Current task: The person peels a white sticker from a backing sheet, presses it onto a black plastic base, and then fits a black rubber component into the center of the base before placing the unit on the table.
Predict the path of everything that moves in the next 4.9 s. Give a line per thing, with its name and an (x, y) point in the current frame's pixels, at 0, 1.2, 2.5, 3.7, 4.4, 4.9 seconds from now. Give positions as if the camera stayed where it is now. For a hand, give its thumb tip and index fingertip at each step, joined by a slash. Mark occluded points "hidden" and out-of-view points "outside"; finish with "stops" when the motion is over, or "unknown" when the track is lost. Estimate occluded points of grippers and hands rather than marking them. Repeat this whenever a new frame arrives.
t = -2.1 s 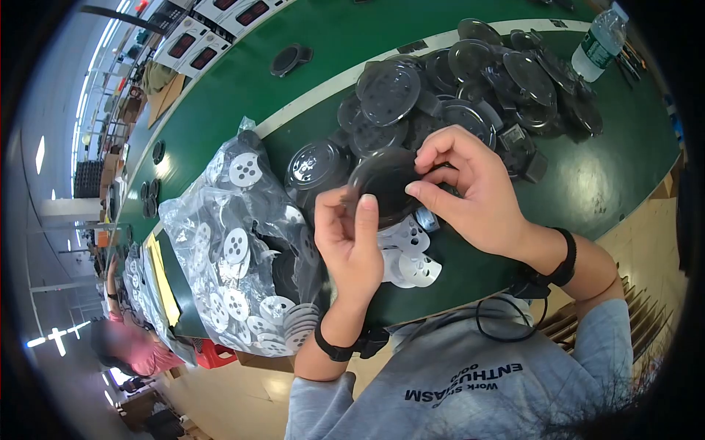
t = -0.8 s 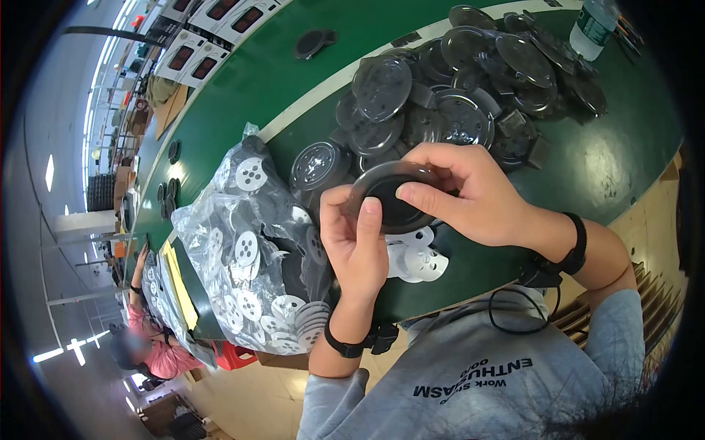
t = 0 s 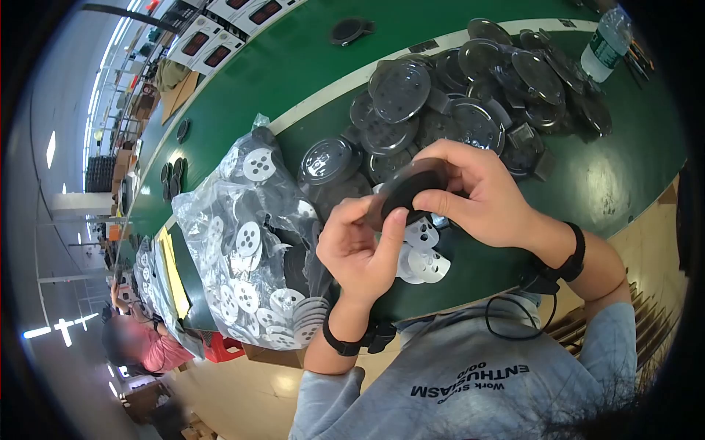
smoky plastic base with black rubber pad: (409, 192) (366, 180) (286, 64) (285, 24) stops
round black rubber pad: hidden hidden hidden (358, 232) (408, 177) (403, 179)
white round sticker backing: hidden hidden hidden (360, 232) (412, 177) (405, 178)
left hand: (400, 215)/(372, 194) (334, 215)/(333, 214) (266, 73)/(253, 80) (349, 259)/(349, 264) (403, 216)/(400, 200) (409, 217)/(404, 204)
right hand: (420, 198)/(418, 179) (424, 223)/(438, 143) (417, 236)/(413, 179) (415, 241)/(397, 207) (424, 209)/(424, 194) (431, 205)/(424, 195)

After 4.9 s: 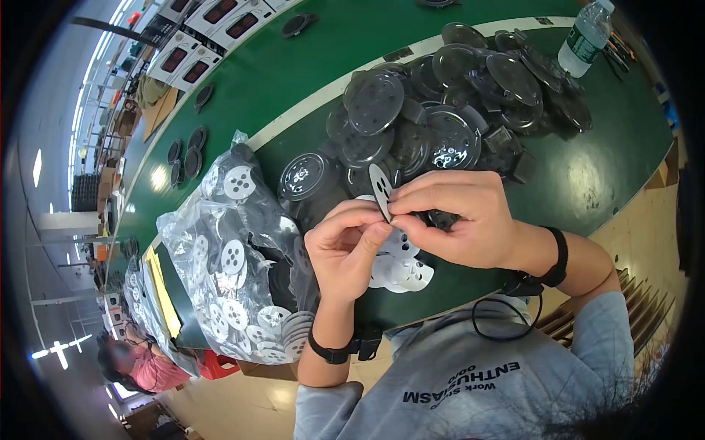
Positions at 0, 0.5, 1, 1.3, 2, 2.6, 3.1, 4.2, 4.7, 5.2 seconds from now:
round black rubber pad: (379, 192) (381, 193) (379, 196) (385, 197) (384, 196) (382, 199) (385, 218) (407, 212) (418, 177) (405, 201)
left hand: (388, 229)/(381, 217) (388, 225)/(382, 217) (385, 228)/(379, 217) (390, 227)/(385, 217) (390, 227)/(385, 218) (385, 229)/(382, 222) (388, 227)/(376, 221) (387, 253)/(413, 245) (316, 197)/(287, 151) (271, 170)/(274, 164)
right hand: (407, 217)/(400, 208) (412, 220)/(404, 209) (411, 218)/(405, 211) (411, 218)/(411, 212) (412, 220)/(415, 215) (412, 226)/(413, 218) (415, 222)/(418, 212) (409, 249)/(402, 183) (426, 202)/(421, 152) (419, 234)/(403, 181)

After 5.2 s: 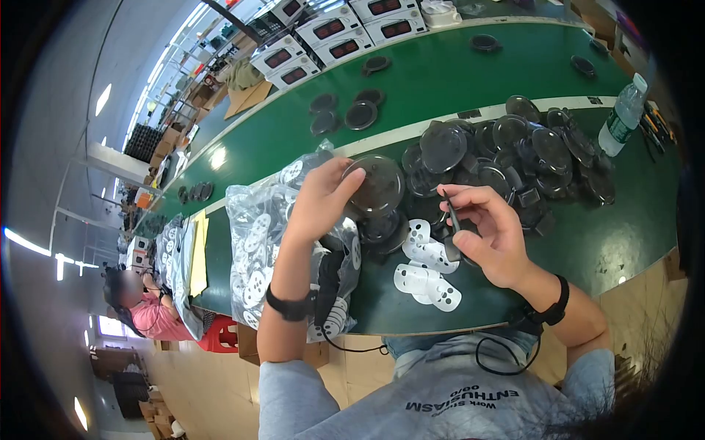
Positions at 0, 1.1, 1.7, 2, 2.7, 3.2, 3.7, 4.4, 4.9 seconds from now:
smoky plastic base: (373, 185) (435, 218) (434, 220) (431, 221) (430, 217) (432, 210) (434, 211) (438, 213) (364, 111)
round black rubber pad: (452, 214) (436, 207) (436, 205) (435, 206) (431, 215) (432, 209) (434, 210) (439, 213) (364, 108)
left hand: (362, 174)/(363, 172) (416, 226)/(424, 216) (415, 223)/(423, 213) (413, 220)/(422, 212) (420, 223)/(424, 209) (423, 224)/(416, 209) (422, 220)/(416, 211) (418, 219)/(420, 212) (346, 114)/(351, 115)
right hand: (455, 238)/(453, 202) (446, 230)/(449, 198) (449, 224)/(450, 196) (447, 226)/(449, 196) (436, 246)/(442, 206) (459, 211)/(459, 185) (450, 212)/(452, 189) (449, 215)/(448, 191) (446, 226)/(441, 204)

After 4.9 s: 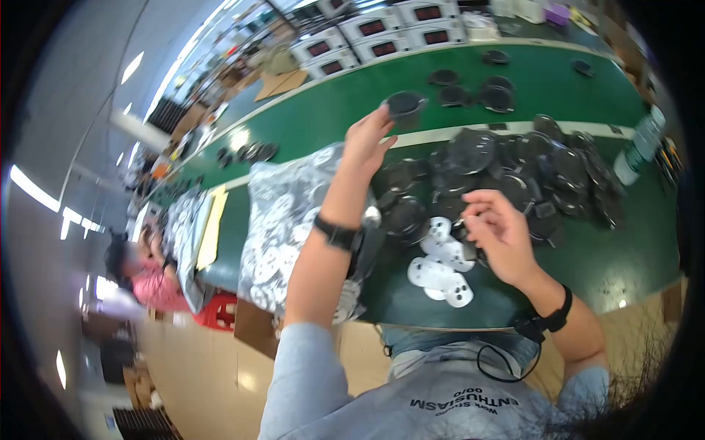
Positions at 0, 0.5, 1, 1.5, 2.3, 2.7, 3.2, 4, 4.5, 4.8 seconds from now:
smoky plastic base: (403, 107) (373, 84) stops
round black rubber pad: (403, 104) (373, 83) stops
round black rubber pad: hidden hidden hidden hidden (410, 217) (466, 204) stops
left hand: (385, 108)/(388, 110) (348, 234)/(345, 218) (355, 259)/(352, 245) (349, 270)/(353, 243) (398, 222)/(395, 213) (437, 206)/(448, 195) (448, 220)/(453, 209) (460, 231)/(461, 216) stops
right hand: (469, 221)/(466, 200) (463, 232)/(459, 211) (464, 227)/(458, 215) (461, 229)/(457, 225) (463, 236)/(463, 223) (488, 220)/(482, 209) (471, 225)/(469, 210) (473, 226)/(472, 214) stops

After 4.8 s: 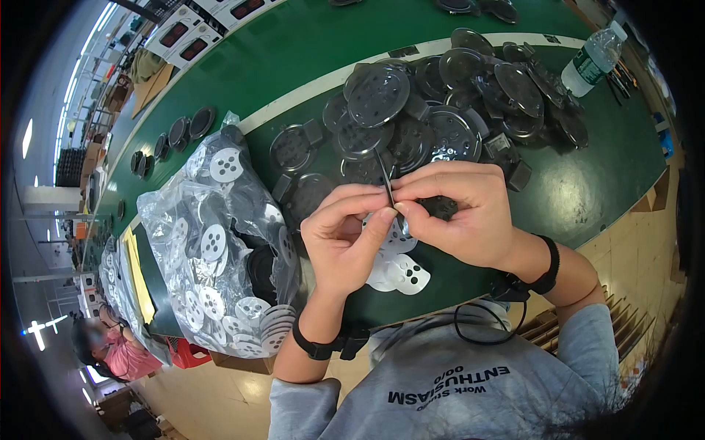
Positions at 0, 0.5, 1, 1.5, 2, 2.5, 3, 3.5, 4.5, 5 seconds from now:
smoky plastic base: (293, 148) (293, 148) (293, 148) (293, 148) (293, 148) (293, 148) (293, 148) (293, 148) (287, 134) (228, 170)
round black rubber pad: (384, 179) (384, 180) (383, 180) (384, 180) (393, 192) (318, 175) (388, 190) (422, 172) (419, 169) (419, 194)
white round sticker backing: (387, 180) (386, 181) (385, 181) (386, 181) (396, 194) (427, 137) hidden hidden hidden hidden
left hand: (390, 215)/(384, 199) (391, 217)/(384, 198) (391, 217)/(384, 199) (390, 216)/(386, 198) (397, 220)/(388, 200) (291, 194)/(283, 186) (363, 200)/(365, 186) (240, 134)/(235, 86) (287, 155)/(287, 106) (167, 171)/(271, 115)
right hand: (408, 206)/(404, 195) (409, 206)/(405, 194) (410, 207)/(406, 195) (409, 207)/(407, 195) (411, 210)/(417, 201) (447, 147)/(448, 154) (390, 236)/(398, 189) (427, 209)/(427, 151) (424, 212)/(425, 156) (423, 236)/(426, 172)

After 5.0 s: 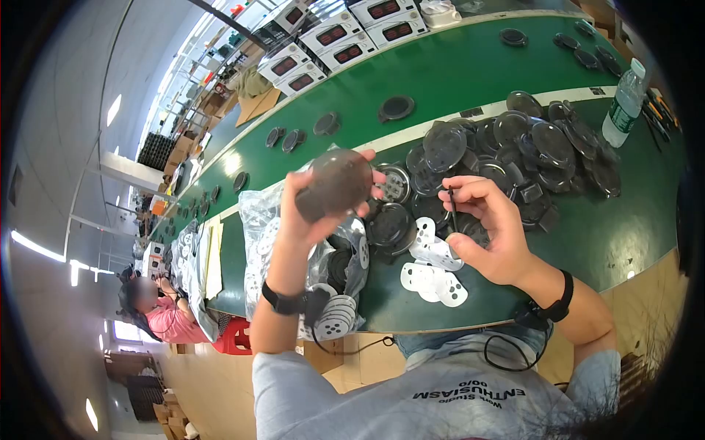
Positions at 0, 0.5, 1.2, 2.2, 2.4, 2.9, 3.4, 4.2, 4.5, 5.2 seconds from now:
smoky plastic base: (338, 183) (408, 174) (426, 203) (441, 217) (445, 214) (452, 219) (454, 223) stops
round black rubber pad: (453, 211) (460, 216) (451, 208) (447, 202) (445, 208) (446, 198) (446, 201) stops
left hand: (314, 170)/(372, 153) (385, 191)/(390, 185) (415, 214)/(402, 180) (418, 230)/(419, 194) (422, 229)/(423, 196) (420, 223)/(425, 199) (421, 226)/(426, 202) (423, 226)/(426, 201) (423, 226)/(426, 201) (414, 222)/(428, 205)
right hand: (453, 239)/(458, 198) (459, 248)/(464, 198) (453, 236)/(454, 193) (456, 228)/(447, 193) (452, 231)/(443, 197) (461, 209)/(448, 193) (460, 211)/(449, 193) (459, 215)/(449, 193) (458, 217)/(448, 194) (457, 218)/(449, 201)

